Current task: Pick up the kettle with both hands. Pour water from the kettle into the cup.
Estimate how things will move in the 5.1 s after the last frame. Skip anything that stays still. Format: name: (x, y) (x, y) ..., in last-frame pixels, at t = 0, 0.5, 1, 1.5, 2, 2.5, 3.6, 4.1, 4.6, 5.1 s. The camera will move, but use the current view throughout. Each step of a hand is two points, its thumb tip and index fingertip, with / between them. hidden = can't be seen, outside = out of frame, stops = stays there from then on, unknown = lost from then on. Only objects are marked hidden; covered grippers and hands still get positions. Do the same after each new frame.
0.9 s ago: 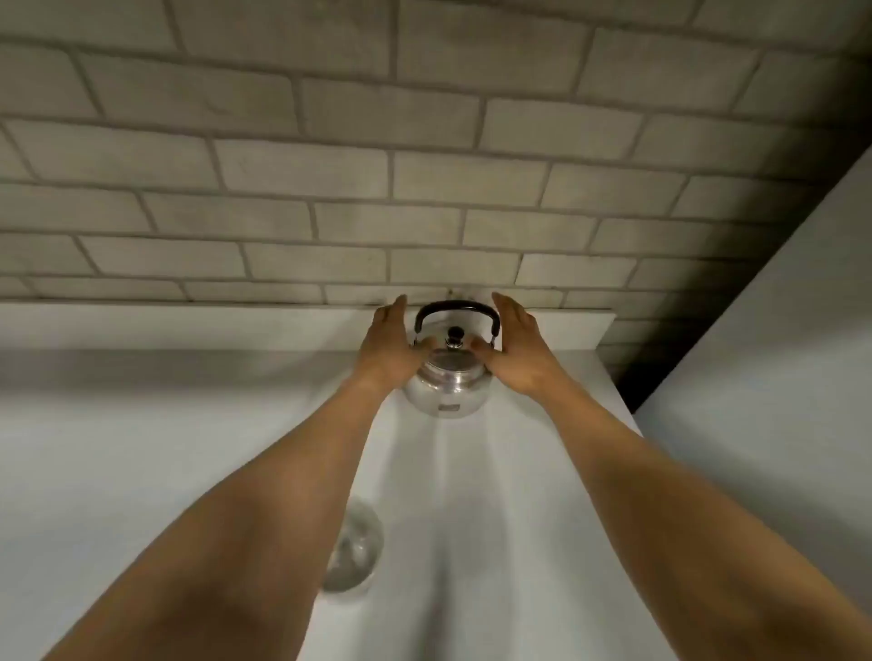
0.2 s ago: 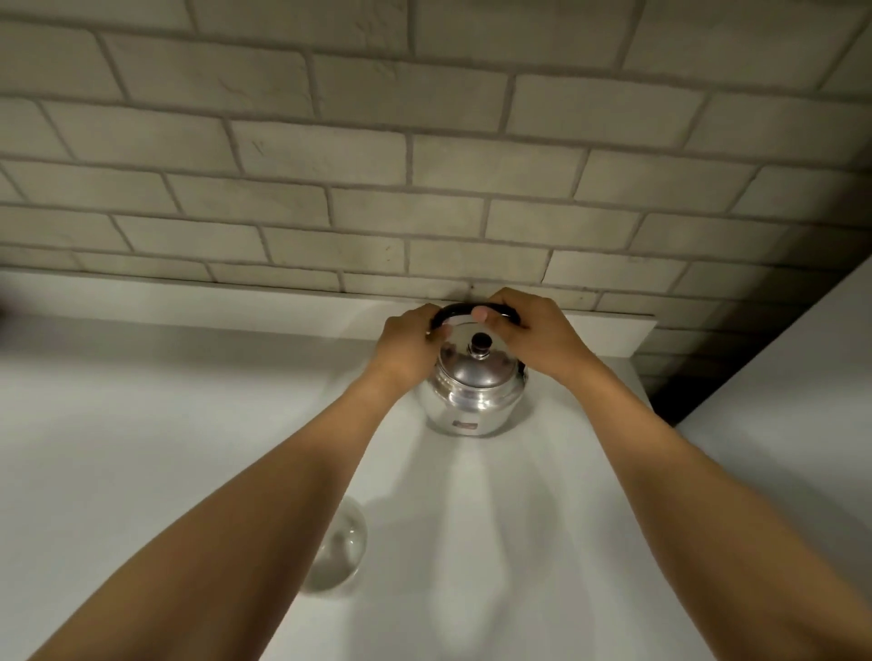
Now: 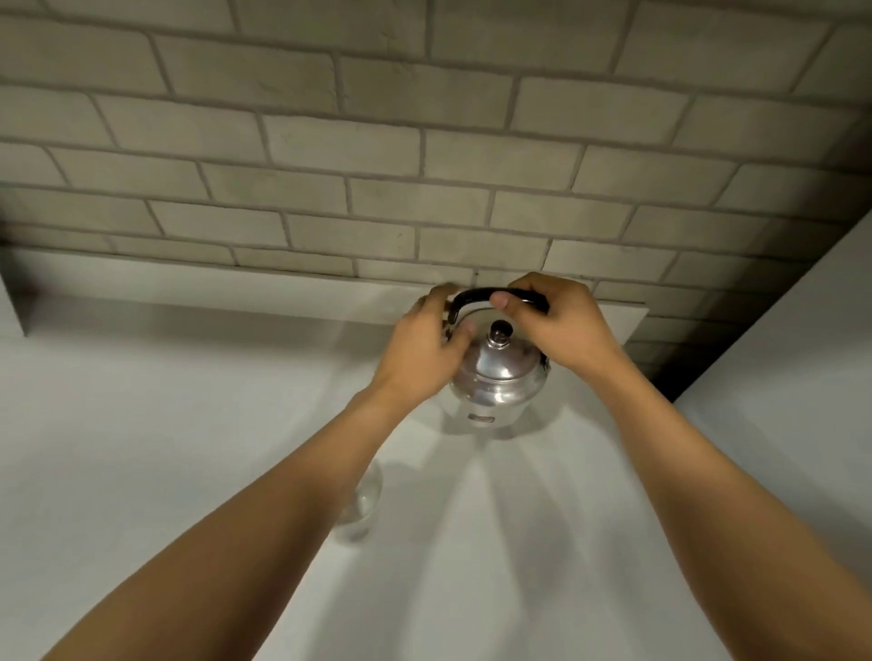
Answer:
silver metal kettle with black handle: (493, 371) (510, 477) (511, 518) (499, 502) (511, 493) (529, 484) (538, 470) stops
left hand: (469, 323)/(462, 293) (506, 530)/(485, 444) (505, 552)/(476, 470) (482, 525)/(444, 451) (478, 506)/(438, 430) (490, 502)/(449, 428) (491, 491)/(450, 418) (486, 491)/(444, 420) (483, 492)/(443, 421) (481, 498)/(439, 427)
right hand: (497, 293)/(500, 302) (504, 398)/(513, 406) (484, 436)/(500, 444) (399, 426)/(404, 416) (366, 416)/(380, 408) (372, 412)/(390, 404) (365, 409)/(389, 402) (356, 413)/(387, 402) (351, 415)/(387, 405) (347, 421)/(381, 408)

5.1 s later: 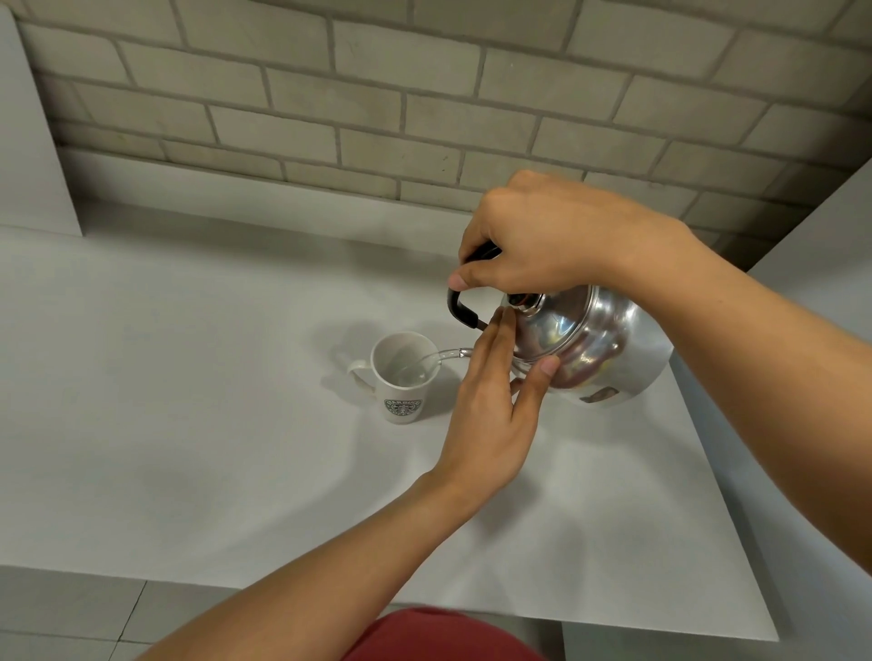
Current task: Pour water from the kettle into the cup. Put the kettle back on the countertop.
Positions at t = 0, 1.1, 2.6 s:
silver metal kettle with black handle: (587, 335) (562, 366) (501, 269)
left hand: (540, 353)/(502, 303) (519, 352)/(492, 326) (478, 221)/(478, 226)
right hand: (443, 275)/(463, 275) (571, 266)/(563, 266) (546, 243)/(536, 249)

